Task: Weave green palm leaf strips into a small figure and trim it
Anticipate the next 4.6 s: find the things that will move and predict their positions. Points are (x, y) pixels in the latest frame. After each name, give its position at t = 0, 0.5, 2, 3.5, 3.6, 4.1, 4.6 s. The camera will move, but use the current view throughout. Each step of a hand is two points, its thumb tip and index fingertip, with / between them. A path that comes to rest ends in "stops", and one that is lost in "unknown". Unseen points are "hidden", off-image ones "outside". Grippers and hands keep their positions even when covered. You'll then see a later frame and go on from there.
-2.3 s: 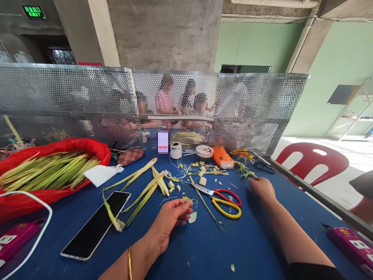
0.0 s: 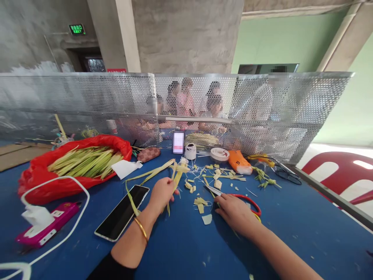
long pale green palm leaf: (180, 172) (200, 179) (271, 173) (238, 178) (215, 198) (202, 214) (206, 217)
tapered yellow-green palm leaf: (173, 187) (184, 195) (173, 184) (168, 184) stops
left hand: (176, 183)/(177, 189) (189, 190)/(189, 192) (171, 182)/(171, 182) (188, 180)/(190, 184) (199, 186)/(203, 190) (213, 203)/(209, 207) (217, 211)/(211, 214)
right hand: (219, 208)/(217, 207) (219, 205)/(218, 207) (281, 173)/(281, 173) (237, 186)/(231, 179) (218, 206)/(207, 198) (214, 195)/(211, 196) (214, 195)/(216, 200)

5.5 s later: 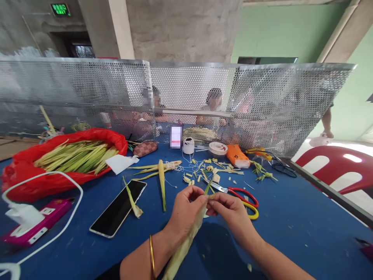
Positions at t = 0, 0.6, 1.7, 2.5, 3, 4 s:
long pale green palm leaf: (191, 233) (203, 213) (194, 216) (194, 244) (194, 221) (193, 185)
narrow pale leaf strip: hidden (227, 197) (231, 199) (213, 184) (151, 156) (151, 169)
left hand: (209, 196)/(204, 197) (181, 177)/(181, 180) (182, 175)/(180, 179) (202, 188)/(207, 192) (153, 166)/(148, 160) (189, 180)/(186, 183)
right hand: (207, 200)/(207, 206) (226, 196)/(225, 205) (242, 172)/(240, 172) (231, 177)/(227, 173) (197, 253)/(194, 239) (203, 204)/(205, 206)

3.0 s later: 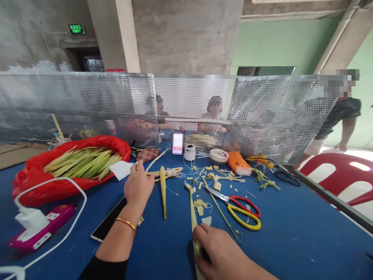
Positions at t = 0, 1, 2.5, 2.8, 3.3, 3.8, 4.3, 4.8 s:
red and yellow handled scissors: (234, 205) (234, 205) (236, 197) (232, 209) (228, 208) (227, 200) (235, 205) (235, 205)
long pale green palm leaf: (195, 229) (194, 192) (191, 184) (188, 181) (195, 188) (195, 196) (200, 204) (193, 181)
narrow pale leaf strip: (153, 163) (153, 175) stops
left hand: (155, 172)/(151, 166) (190, 187)/(187, 190) (189, 184)/(188, 193) (188, 183)/(187, 191) (195, 188)/(193, 198) (196, 194)/(195, 203) (205, 210)/(206, 218) (203, 194)/(199, 196)
right hand: (198, 263)/(195, 249) (204, 212)/(206, 214) (229, 201)/(223, 189) (221, 214)/(217, 201) (214, 210)/(217, 208) (228, 203)/(230, 200) (208, 211)/(208, 218) (209, 200)/(207, 204)

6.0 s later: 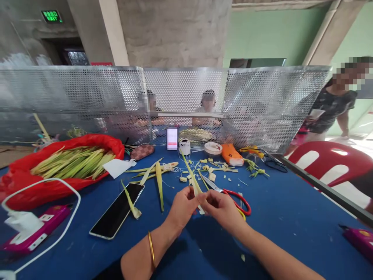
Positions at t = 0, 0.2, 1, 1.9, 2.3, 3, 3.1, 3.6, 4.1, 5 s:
red and yellow handled scissors: (227, 195) (227, 195) (227, 195) (222, 195) (225, 182) (221, 186) (221, 185) (220, 187) (231, 191) (231, 191)
long pale green palm leaf: (194, 183) (195, 182) (197, 186) (192, 184) (185, 177) (190, 183) (191, 183) (194, 204) (195, 198) (198, 187)
left hand: (206, 194)/(203, 195) (204, 194)/(204, 194) (203, 196)/(202, 201) (193, 184)/(194, 190) (184, 180)/(185, 188) (189, 184)/(189, 193) (190, 185)/(190, 192) (198, 189)/(197, 193) (199, 190)/(198, 194) (205, 195)/(202, 196)
right hand: (200, 203)/(203, 206) (201, 198)/(204, 203) (207, 201)/(205, 200) (236, 203)/(223, 188) (220, 190)/(219, 177) (219, 188)/(217, 179) (220, 186)/(217, 179) (217, 195)/(218, 192) (199, 204)/(202, 208) (200, 204)/(205, 206)

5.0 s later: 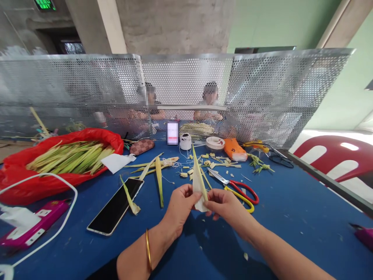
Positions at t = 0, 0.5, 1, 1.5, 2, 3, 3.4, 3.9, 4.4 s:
long pale green palm leaf: (199, 183) (198, 180) (199, 181) (200, 183) (200, 182) (204, 186) (205, 184) (207, 190) (206, 194)
left hand: (205, 192)/(203, 192) (208, 194)/(207, 197) (211, 195)/(212, 201) (212, 198)/(214, 204) (211, 196)/(211, 201) (209, 198)/(206, 200) (210, 197)/(204, 200) (210, 200)/(202, 205) (205, 188)/(206, 194)
right hand: (201, 201)/(206, 203) (201, 196)/(205, 201) (204, 199)/(204, 202) (205, 203)/(204, 204) (205, 200)/(203, 202) (204, 193)/(208, 199) stops

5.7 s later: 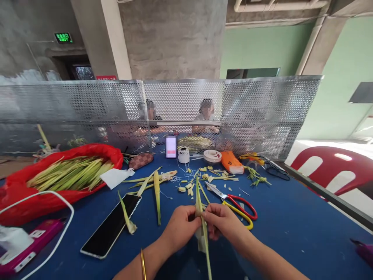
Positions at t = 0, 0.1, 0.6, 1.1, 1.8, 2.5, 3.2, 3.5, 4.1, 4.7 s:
long pale green palm leaf: (203, 222) (204, 224) (213, 232) (210, 236) (217, 244) (226, 241) (259, 237) (252, 231) (203, 245) (213, 214)
wide whitish leaf strip: hidden hidden (197, 247) (199, 242) (200, 253) (195, 250) (187, 246) (190, 241) (189, 259) (202, 234)
left hand: (207, 218)/(211, 226) (206, 219)/(210, 227) (205, 220)/(205, 227) (203, 210)/(201, 218) (205, 220)/(203, 228) (206, 211)/(205, 222) (200, 211)/(195, 222) (200, 207)/(198, 215) (210, 215)/(211, 221) (214, 222)/(220, 237)
right hand: (199, 209)/(207, 219) (198, 209)/(206, 219) (200, 214)/(209, 221) (198, 214)/(209, 223) (199, 209)/(208, 219) (207, 207)/(211, 216) (224, 193)/(229, 201) (226, 189)/(229, 197) (200, 209)/(201, 211) (216, 193)/(216, 197)

